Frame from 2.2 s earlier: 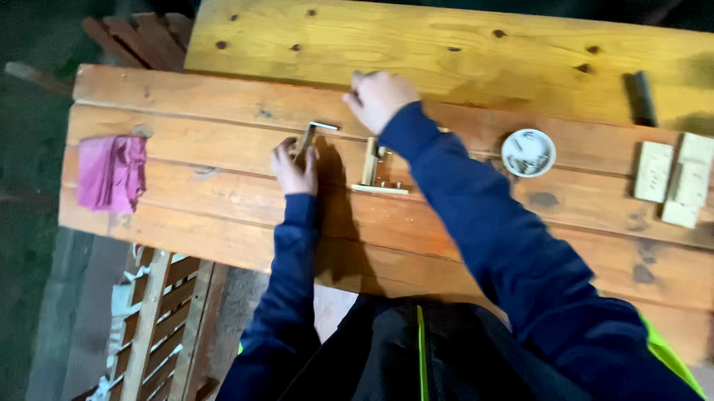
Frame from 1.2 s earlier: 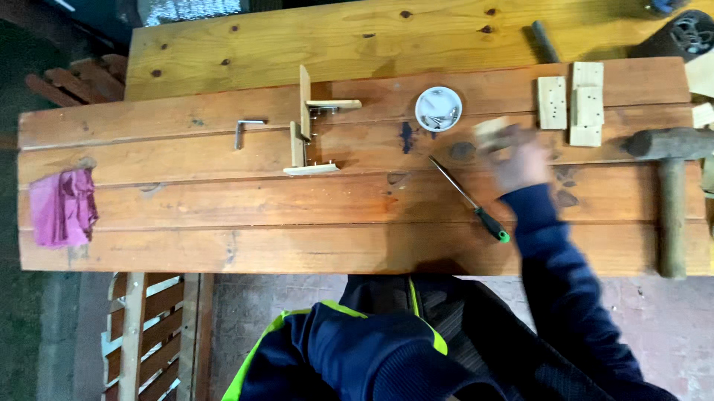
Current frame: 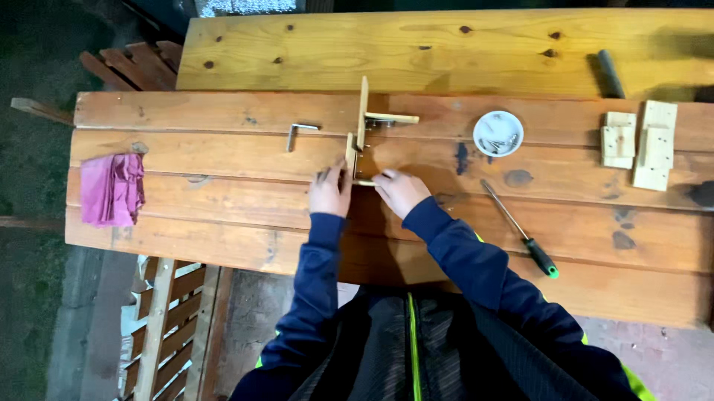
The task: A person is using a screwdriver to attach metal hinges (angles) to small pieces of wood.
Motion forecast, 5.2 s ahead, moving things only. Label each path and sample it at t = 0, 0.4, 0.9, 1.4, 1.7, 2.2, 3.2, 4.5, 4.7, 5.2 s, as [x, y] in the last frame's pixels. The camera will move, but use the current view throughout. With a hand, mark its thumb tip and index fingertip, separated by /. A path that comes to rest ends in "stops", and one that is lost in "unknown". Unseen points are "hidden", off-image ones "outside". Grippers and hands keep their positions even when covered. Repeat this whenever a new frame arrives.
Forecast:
screwdriver with black and green handle: [525, 237] [525, 237] [525, 237] [524, 237] [553, 233] [527, 211] [514, 204] [499, 195] [503, 187] [553, 210]
longer rectangular wooden piece: [360, 183] [390, 212] [440, 209] [444, 208] [444, 201] [437, 202] stops
short rectangular wooden piece: [349, 156] [369, 196] [424, 202] [426, 201] [425, 195] [421, 194] [418, 191] [416, 190] [418, 190] [421, 192]
metal angle bracket: [358, 176] [388, 202] [444, 200] [447, 201] [443, 194] stops
left hand: [350, 174]/[342, 161] [377, 215]/[366, 207] [430, 216]/[420, 208] [472, 252]/[467, 222] [475, 232]/[467, 199] [466, 239]/[463, 204] [461, 234]/[461, 203] [459, 233]/[458, 204] [460, 235]/[456, 209] [465, 237]/[464, 205]
right hand: [375, 190]/[376, 183] [404, 212]/[401, 210] [459, 230]/[458, 216] [519, 255]/[540, 241] [546, 239]/[575, 230] [511, 202]/[535, 199] [495, 194]/[520, 189] [480, 208]/[471, 192] [481, 197]/[482, 194] [510, 204]/[518, 209]

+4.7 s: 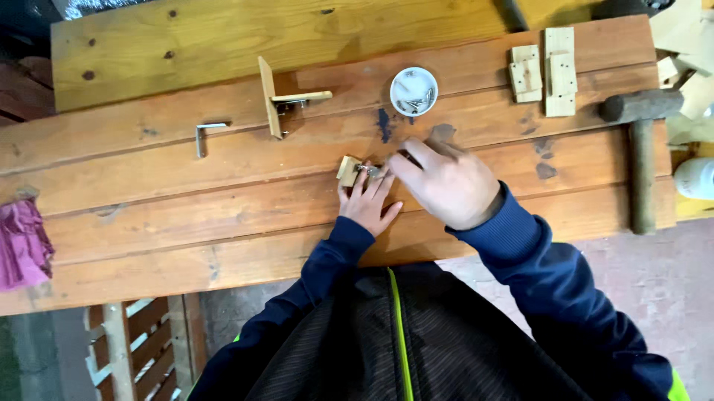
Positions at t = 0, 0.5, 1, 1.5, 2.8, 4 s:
screwdriver with black and green handle: [396, 167] [449, 183] [462, 179] [449, 186] [449, 186] [392, 188]
longer rectangular wooden piece: [366, 176] [369, 177] [371, 179] [371, 179] [370, 185] [371, 190]
metal angle bracket: [369, 170] [372, 172] [374, 171] [374, 171] [375, 182] [375, 185]
left hand: [400, 205]/[392, 180] [405, 206]/[397, 175] [368, 211]/[379, 200] [400, 213]/[399, 192] [368, 196]/[367, 184] [373, 185]/[375, 181]
right hand: [399, 171]/[398, 167] [428, 171]/[435, 175] [462, 186]/[480, 185] [404, 202]/[407, 200] [409, 198]/[419, 184] [387, 184]/[398, 173]

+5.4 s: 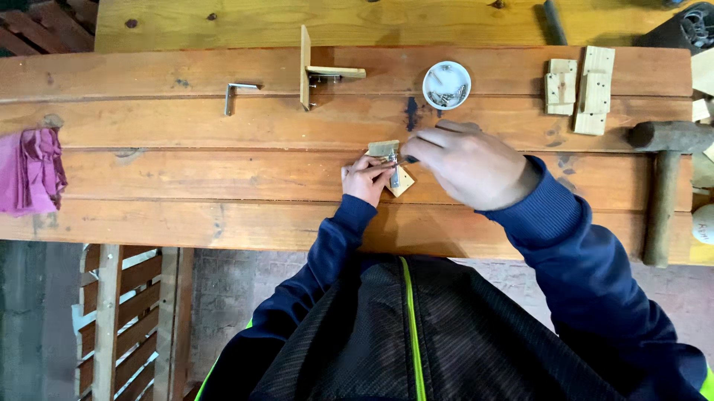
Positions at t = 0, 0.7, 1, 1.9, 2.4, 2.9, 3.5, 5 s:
screwdriver with black and green handle: [411, 157] [406, 154] [403, 153] [410, 153] [404, 153] [409, 164] [416, 158] [464, 186]
longer rectangular wooden piece: [396, 179] [395, 179] [395, 178] [396, 179] [396, 179] [394, 183] [396, 183] [386, 169]
left hand: [392, 169]/[393, 166] [392, 169]/[393, 165] [392, 170]/[393, 165] [393, 168]/[392, 165] [392, 169]/[394, 163] [388, 169]/[389, 166] [398, 171]/[390, 168] [422, 197]/[427, 189]
right hand: [430, 160]/[415, 155] [404, 136]/[417, 116] [421, 157]/[413, 143] [426, 157]/[415, 147] [423, 159]/[408, 152] [389, 167]/[400, 133] [425, 160]/[430, 154] [419, 206]/[423, 202]

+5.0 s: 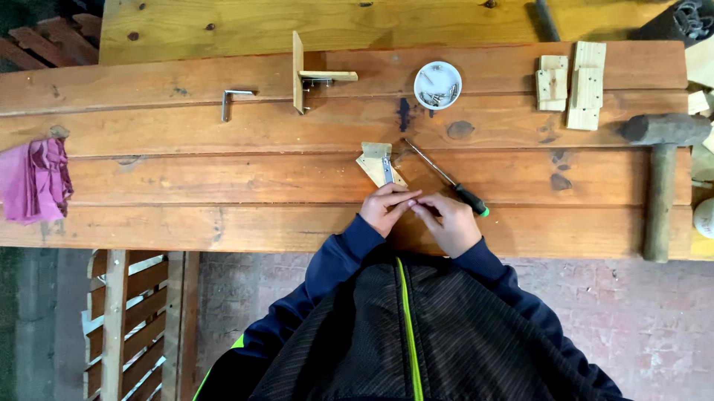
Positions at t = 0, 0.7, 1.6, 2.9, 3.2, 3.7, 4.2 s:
longer rectangular wooden piece: [378, 172] [390, 182] [377, 176] [515, 85] stops
short rectangular wooden piece: [376, 149] [379, 152] [325, 159] [350, 161] [350, 162] [372, 158] [382, 169]
metal angle bracket: [387, 168] [391, 172] [352, 174] [367, 180] [367, 178] [389, 178] [398, 178]
left hand: [414, 199]/[418, 191] [393, 172]/[376, 135] [345, 165]/[320, 148] [367, 173]/[341, 149] [368, 172]/[341, 147] [387, 165]/[354, 128] [394, 171]/[373, 150]
right hand: [411, 207]/[414, 203] [439, 109]/[442, 100] [384, 197]/[393, 174] [539, 96]/[568, 90] [519, 99]/[548, 95] [492, 123]/[517, 114] [462, 199]/[474, 181]

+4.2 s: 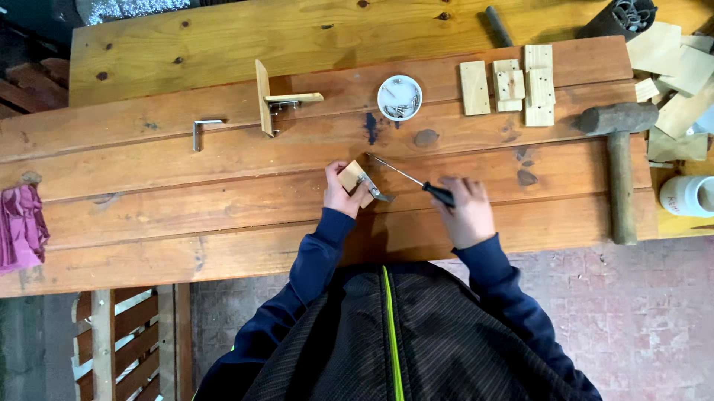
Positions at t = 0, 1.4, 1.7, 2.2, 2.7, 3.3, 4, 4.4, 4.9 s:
screwdriver with black and green handle: [425, 186] [377, 170] [360, 160] [353, 156] [357, 159] [348, 158] [349, 166] [348, 167] [352, 155]
left hand: [368, 182]/[345, 163] [359, 178]/[354, 181] stops
right hand: [435, 202]/[443, 183] [368, 170]/[383, 157] [351, 157]/[372, 151] [355, 158]/[361, 142] [346, 176]/[348, 147] [336, 170]/[349, 142] [363, 164]/[348, 158] [344, 179]/[342, 160] [343, 159]/[348, 145]

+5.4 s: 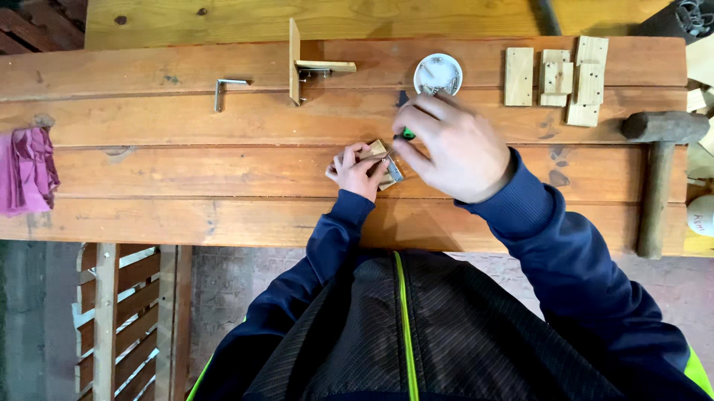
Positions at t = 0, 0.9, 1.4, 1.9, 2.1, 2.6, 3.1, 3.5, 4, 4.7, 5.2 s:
screwdriver with black and green handle: [400, 138] [412, 139] [559, 137] [556, 153] [529, 144] [463, 129] [443, 128] [444, 130] [442, 129] [418, 133] [419, 129]
short rectangular wooden piece: [379, 163] [388, 175] [391, 173] [397, 173] [394, 178] [402, 162] stops
metal angle bracket: [394, 169] [397, 170] [397, 166] [403, 169] [401, 173] [400, 153] [403, 149] stops
left hand: [385, 161]/[381, 161] [388, 157]/[377, 160] [426, 101]/[417, 99] [407, 153]/[418, 130] [393, 198]/[400, 167] [402, 163]/[395, 144] [397, 152]/[399, 150] stops
right hand: [403, 138]/[400, 130] [407, 142]/[407, 135] [575, 142]/[583, 136] [577, 150]/[599, 141] [548, 144]/[566, 136] [451, 124]/[472, 113] [434, 122]/[455, 111] [433, 124]/[454, 111] [438, 117]/[455, 110] [442, 133]/[423, 121] [418, 128]/[412, 104]

